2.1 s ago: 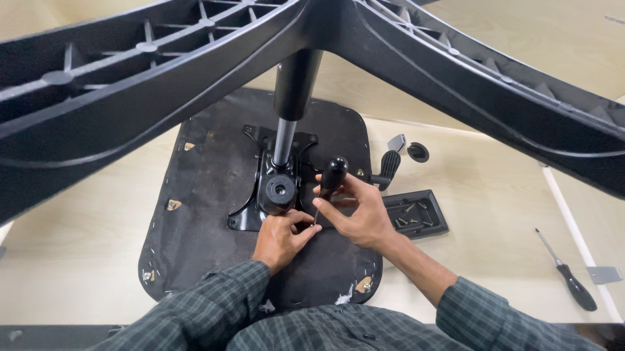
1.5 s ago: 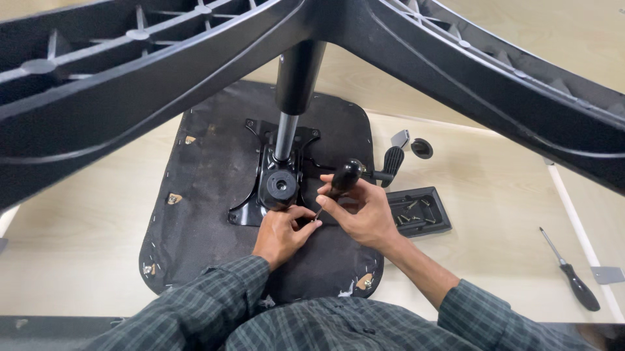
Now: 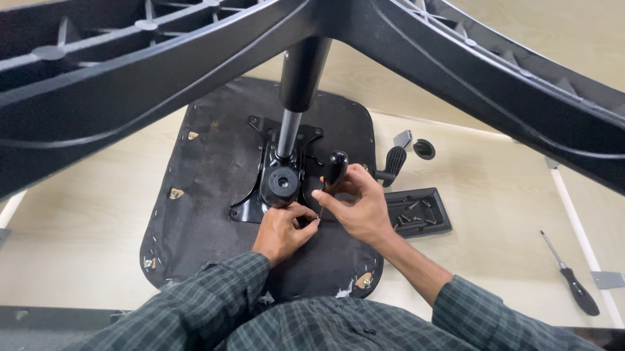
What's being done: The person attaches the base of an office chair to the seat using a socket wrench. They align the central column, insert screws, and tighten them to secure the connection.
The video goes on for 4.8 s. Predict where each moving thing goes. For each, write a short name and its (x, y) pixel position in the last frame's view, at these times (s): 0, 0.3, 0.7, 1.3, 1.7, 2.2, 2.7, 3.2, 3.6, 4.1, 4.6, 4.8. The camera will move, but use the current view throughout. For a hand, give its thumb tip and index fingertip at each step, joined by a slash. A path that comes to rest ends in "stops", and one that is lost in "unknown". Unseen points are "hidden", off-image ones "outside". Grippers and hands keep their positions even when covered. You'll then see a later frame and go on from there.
black-handled socket wrench: (332, 177) (343, 175) (343, 179) (340, 183) (345, 188) (365, 154) (328, 192) stops
right hand: (317, 195)/(324, 179) (325, 189)/(331, 180) (329, 195)/(328, 173) (324, 201)/(321, 177) (318, 203)/(325, 192) (350, 162)/(350, 164) (317, 218)/(326, 215) (318, 216)/(328, 214) stops

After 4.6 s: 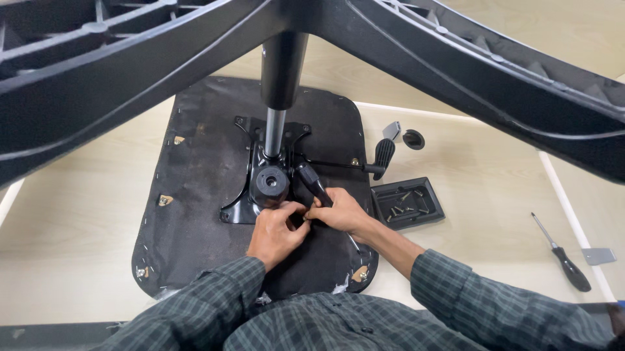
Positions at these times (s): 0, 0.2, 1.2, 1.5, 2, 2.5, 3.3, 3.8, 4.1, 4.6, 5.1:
black-handled socket wrench: (318, 190) (317, 190) (319, 190) (320, 190) (319, 192) (320, 191) (321, 191) (327, 184) (349, 168) (354, 172) (331, 180)
right hand: (309, 216)/(320, 212) (307, 216)/(322, 212) (310, 216)/(323, 212) (310, 215)/(323, 212) (309, 214)/(322, 211) (309, 213)/(322, 213) (310, 217)/(325, 214) (309, 201)/(318, 204) (332, 167)/(328, 178) (330, 172)/(328, 178) (312, 191)/(314, 190)

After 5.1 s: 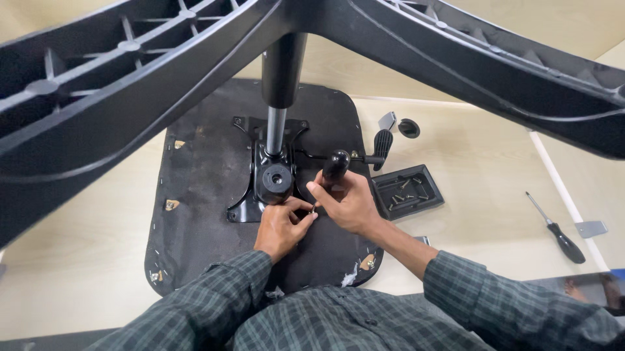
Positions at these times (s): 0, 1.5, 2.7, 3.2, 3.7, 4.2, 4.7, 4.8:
black-handled socket wrench: (331, 175) (336, 174) (338, 163) (321, 189) stops
right hand: (312, 187)/(315, 186) (321, 194)/(316, 177) (319, 178)/(331, 181) (309, 208)/(324, 212) (313, 212)/(325, 212) stops

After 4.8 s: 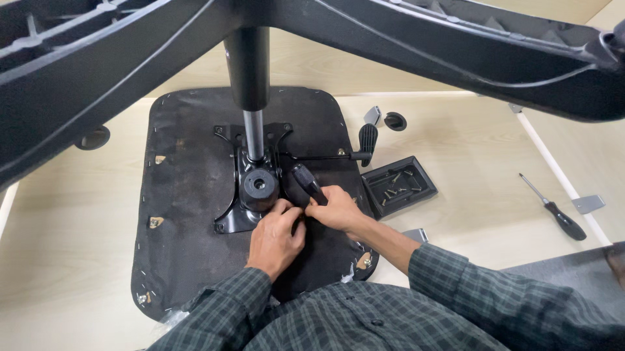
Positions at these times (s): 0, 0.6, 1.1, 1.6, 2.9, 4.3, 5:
black-handled socket wrench: (313, 189) (313, 190) (314, 189) (314, 188) (314, 188) (320, 176) (310, 174)
right hand: (308, 211)/(316, 212) (308, 211)/(317, 212) (308, 211)/(317, 211) (308, 210)/(317, 211) (307, 211)/(317, 211) (299, 188)/(300, 188) (295, 190)/(293, 188)

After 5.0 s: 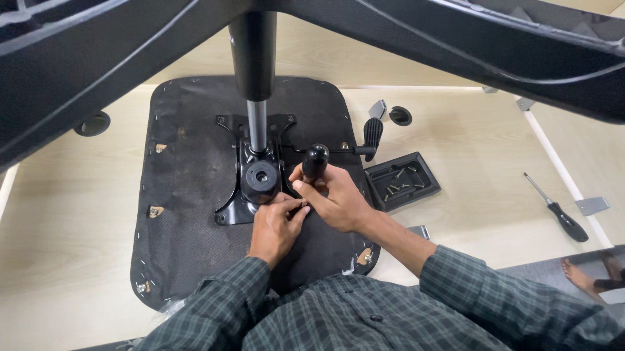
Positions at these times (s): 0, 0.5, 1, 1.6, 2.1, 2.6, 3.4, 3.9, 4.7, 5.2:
black-handled socket wrench: (312, 169) (307, 165) (305, 159) (310, 159) (319, 179) stops
right hand: (297, 185)/(295, 182) (292, 185)/(296, 182) (293, 180)/(289, 152) (292, 176)/(298, 169) (308, 201)/(321, 204) (307, 204)/(314, 207) (308, 205)/(320, 207) stops

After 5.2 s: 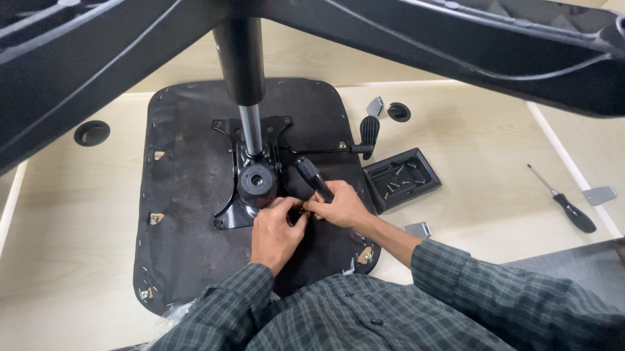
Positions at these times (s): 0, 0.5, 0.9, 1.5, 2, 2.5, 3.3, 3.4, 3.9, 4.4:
black-handled socket wrench: (316, 182) (333, 154) (322, 163) (304, 161) (292, 163) (297, 164) (304, 164) (304, 163) (326, 142) (310, 188)
right hand: (306, 204)/(319, 208) (313, 165)/(313, 173) (300, 174)/(304, 177) (287, 180)/(286, 171) (285, 185)/(295, 172) (286, 187)/(291, 174) (288, 186)/(297, 171) (286, 186)/(295, 172) (309, 151)/(316, 157) (306, 209)/(319, 210)

